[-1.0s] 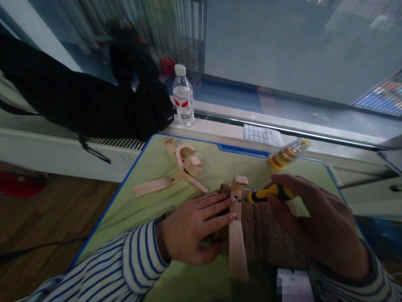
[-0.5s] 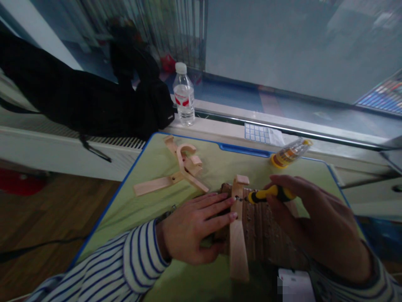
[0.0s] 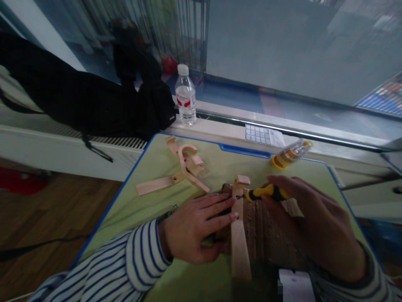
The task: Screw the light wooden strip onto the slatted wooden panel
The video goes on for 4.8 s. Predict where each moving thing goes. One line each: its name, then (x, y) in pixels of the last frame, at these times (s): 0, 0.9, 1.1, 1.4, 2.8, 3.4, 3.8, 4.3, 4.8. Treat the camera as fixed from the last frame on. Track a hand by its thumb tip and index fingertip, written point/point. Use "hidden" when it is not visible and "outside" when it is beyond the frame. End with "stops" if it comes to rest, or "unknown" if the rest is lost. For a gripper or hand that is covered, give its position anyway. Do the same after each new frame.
yellow and black screwdriver: (266, 192) (262, 190) (260, 189) (259, 188) (258, 185) stops
right hand: (269, 203)/(266, 182) (263, 200)/(261, 173) (260, 199)/(260, 172) (259, 198)/(259, 171) (256, 194)/(257, 167) (254, 195)/(254, 173) (256, 196)/(257, 166) stops

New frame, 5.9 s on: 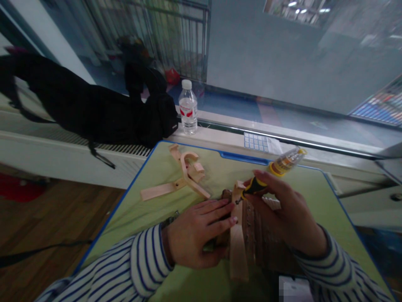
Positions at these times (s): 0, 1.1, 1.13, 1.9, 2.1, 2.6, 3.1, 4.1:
left hand: (221, 251)/(238, 221) (222, 250)/(237, 221) (222, 250)/(237, 221) (222, 249)/(237, 221) (221, 250)/(237, 221) (221, 248)/(237, 221) (222, 250)/(238, 221) (225, 288)/(239, 219)
right hand: (252, 199)/(252, 173) (252, 199)/(253, 175) (252, 200)/(253, 176) (252, 202)/(256, 172) (254, 201)/(255, 172) (252, 201)/(261, 172) (253, 201)/(251, 176) (252, 200)/(251, 175)

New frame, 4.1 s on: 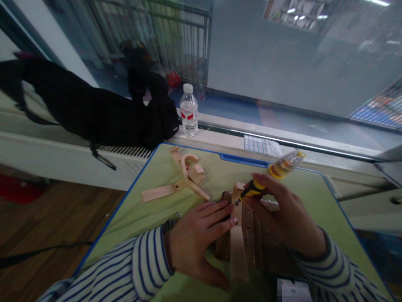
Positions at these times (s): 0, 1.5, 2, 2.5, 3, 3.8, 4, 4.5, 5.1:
right hand: (252, 202)/(251, 177) (250, 200)/(251, 174) (250, 199)/(253, 173) (254, 199)/(255, 174) (253, 200)/(255, 175) (252, 199)/(259, 174) (254, 199)/(259, 174) (252, 202)/(250, 178) (251, 202)/(253, 174)

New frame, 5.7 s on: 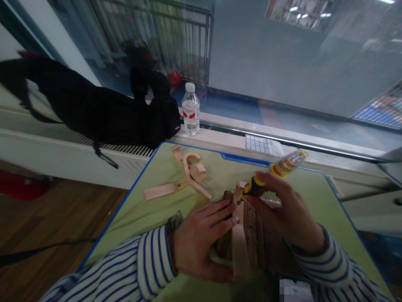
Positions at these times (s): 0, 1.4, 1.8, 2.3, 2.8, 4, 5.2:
left hand: (232, 289)/(240, 220) (231, 287)/(241, 220) (231, 286)/(241, 220) (230, 284)/(241, 221) (231, 281)/(243, 220) (231, 196)/(231, 185) (253, 199)/(246, 194)
right hand: (252, 201)/(256, 175) (255, 201)/(254, 177) (252, 201)/(252, 179) (251, 200)/(253, 175) (251, 199)/(252, 175) (253, 199)/(251, 171) (259, 196)/(253, 178)

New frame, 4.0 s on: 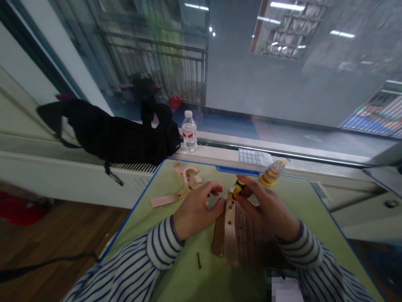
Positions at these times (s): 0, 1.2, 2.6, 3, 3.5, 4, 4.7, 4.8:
left hand: (222, 201)/(223, 192) (240, 201)/(235, 199) (238, 200)/(239, 198) (240, 201)/(235, 199) stops

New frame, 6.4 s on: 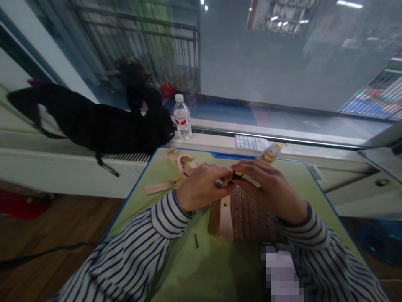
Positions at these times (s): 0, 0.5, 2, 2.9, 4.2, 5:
yellow and black screwdriver: (236, 175) (236, 175) (237, 171) (231, 168) (237, 174) (233, 172)
right hand: (237, 183)/(229, 172) (236, 183)/(228, 171) (235, 179)/(232, 172) (231, 174)/(225, 169) (239, 183)/(229, 173) (250, 188)/(247, 160)

